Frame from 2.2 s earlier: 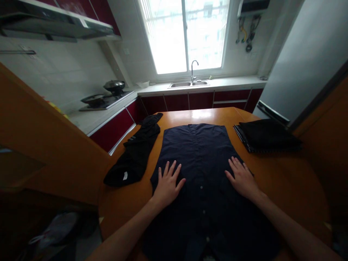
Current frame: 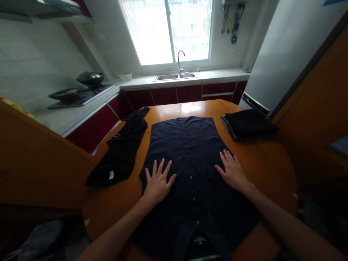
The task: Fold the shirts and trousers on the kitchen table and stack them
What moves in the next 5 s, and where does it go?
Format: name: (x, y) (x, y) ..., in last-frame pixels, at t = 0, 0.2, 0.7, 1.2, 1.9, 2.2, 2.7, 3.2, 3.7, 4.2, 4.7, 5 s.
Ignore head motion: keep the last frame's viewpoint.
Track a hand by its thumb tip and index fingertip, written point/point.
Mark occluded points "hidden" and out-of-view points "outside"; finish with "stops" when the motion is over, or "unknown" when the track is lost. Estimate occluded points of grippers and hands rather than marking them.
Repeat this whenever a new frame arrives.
right hand: (216, 165)/(221, 153) (216, 164)/(221, 151) (214, 167)/(217, 154) (216, 165)/(218, 153) (222, 157)/(220, 151) (222, 155)/(223, 155) (221, 155)/(221, 149) (207, 171)/(208, 155) (237, 150)/(234, 150) (238, 159)/(237, 160) (242, 155)/(238, 157) (241, 156)/(237, 159)

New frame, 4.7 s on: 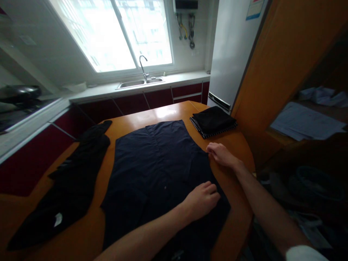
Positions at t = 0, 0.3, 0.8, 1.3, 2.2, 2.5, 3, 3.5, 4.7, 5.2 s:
navy button-up shirt: (165, 185) (164, 185) (164, 186) (165, 192) (166, 194) (166, 194) (167, 195) (166, 189) (162, 189) (163, 189)
left hand: (218, 200)/(216, 201) (220, 204)/(218, 202) (187, 170)/(194, 164) (179, 161)/(186, 158) (147, 198)/(136, 182) outside/(158, 218) outside outside outside/(174, 231) (159, 250)/(155, 225)
right hand: (211, 152)/(208, 155) (211, 153)/(209, 156) (199, 153)/(195, 146) (195, 156)/(194, 145) unknown

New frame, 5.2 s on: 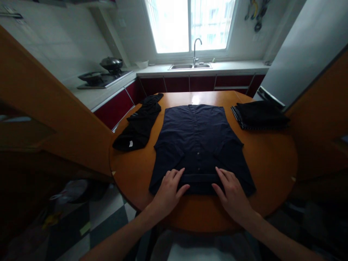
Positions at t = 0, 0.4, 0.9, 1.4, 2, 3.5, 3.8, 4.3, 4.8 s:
left hand: (187, 184)/(187, 169) (186, 208)/(196, 200) (188, 186)/(189, 187) (187, 172)/(186, 165) (200, 199)/(205, 176) (206, 203)/(210, 179) (202, 199)/(207, 177) (205, 198)/(207, 176) (202, 193)/(203, 170)
right hand: (215, 183)/(214, 168) (220, 206)/(216, 204) (217, 186)/(215, 187) (215, 171)/(215, 168) (204, 197)/(200, 174) (208, 203)/(208, 179) (202, 203)/(203, 176) (222, 196)/(226, 174) (207, 189)/(202, 170)

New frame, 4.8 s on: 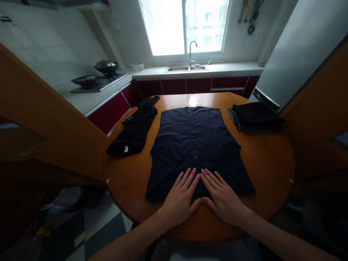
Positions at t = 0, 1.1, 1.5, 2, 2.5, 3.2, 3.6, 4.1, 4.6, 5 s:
navy button-up shirt: (195, 150) (195, 150) (195, 150) (195, 150) (195, 150) (195, 150) (194, 149) (194, 143) stops
left hand: (201, 200)/(201, 176) (161, 212)/(169, 196) (188, 212)/(192, 183) (187, 201)/(192, 179) (177, 192)/(191, 181) (186, 195)/(190, 182) (174, 193)/(191, 180) (178, 167)/(185, 165) (170, 156)/(173, 154) (163, 157)/(164, 158)
right hand: (205, 196)/(199, 176) (208, 196)/(202, 177) (216, 197)/(212, 175) (214, 199)/(206, 179) (221, 192)/(204, 180) (219, 187)/(203, 180) (217, 186)/(203, 179) (211, 162)/(208, 165) (213, 151)/(212, 153) (224, 151)/(226, 155)

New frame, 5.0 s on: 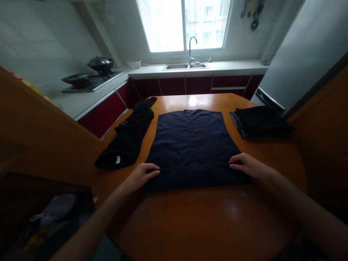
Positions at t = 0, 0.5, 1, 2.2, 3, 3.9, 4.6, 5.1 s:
navy button-up shirt: (194, 151) (193, 142) (192, 138) (190, 139) (193, 141) stops
left hand: (159, 171)/(161, 171) (162, 145)/(162, 145) (163, 138)/(162, 138) (142, 169)/(143, 170) (172, 139)/(172, 139) (192, 148)/(192, 137) (182, 156)/(184, 144) (186, 165)/(196, 157)
right hand: (229, 165)/(230, 168) (222, 141)/(223, 144) (213, 132)/(216, 135) (244, 159)/(244, 161) (215, 134)/(216, 135) (200, 146)/(200, 135) (220, 143)/(221, 134) (203, 164)/(198, 152)

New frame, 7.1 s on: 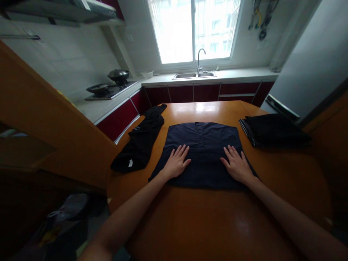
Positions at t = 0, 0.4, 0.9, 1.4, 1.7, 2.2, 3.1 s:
left hand: (190, 160)/(189, 148) (170, 147)/(169, 147) (171, 147)/(170, 148) (171, 146)/(171, 144) (196, 161)/(198, 151) (192, 172)/(191, 156) (153, 177)/(152, 170)
right hand: (222, 159)/(224, 148) (236, 146)/(232, 146) (235, 147)/(235, 149) (234, 145)/(234, 146) (215, 159)/(210, 148) (216, 174)/(217, 158) (275, 180)/(269, 177)

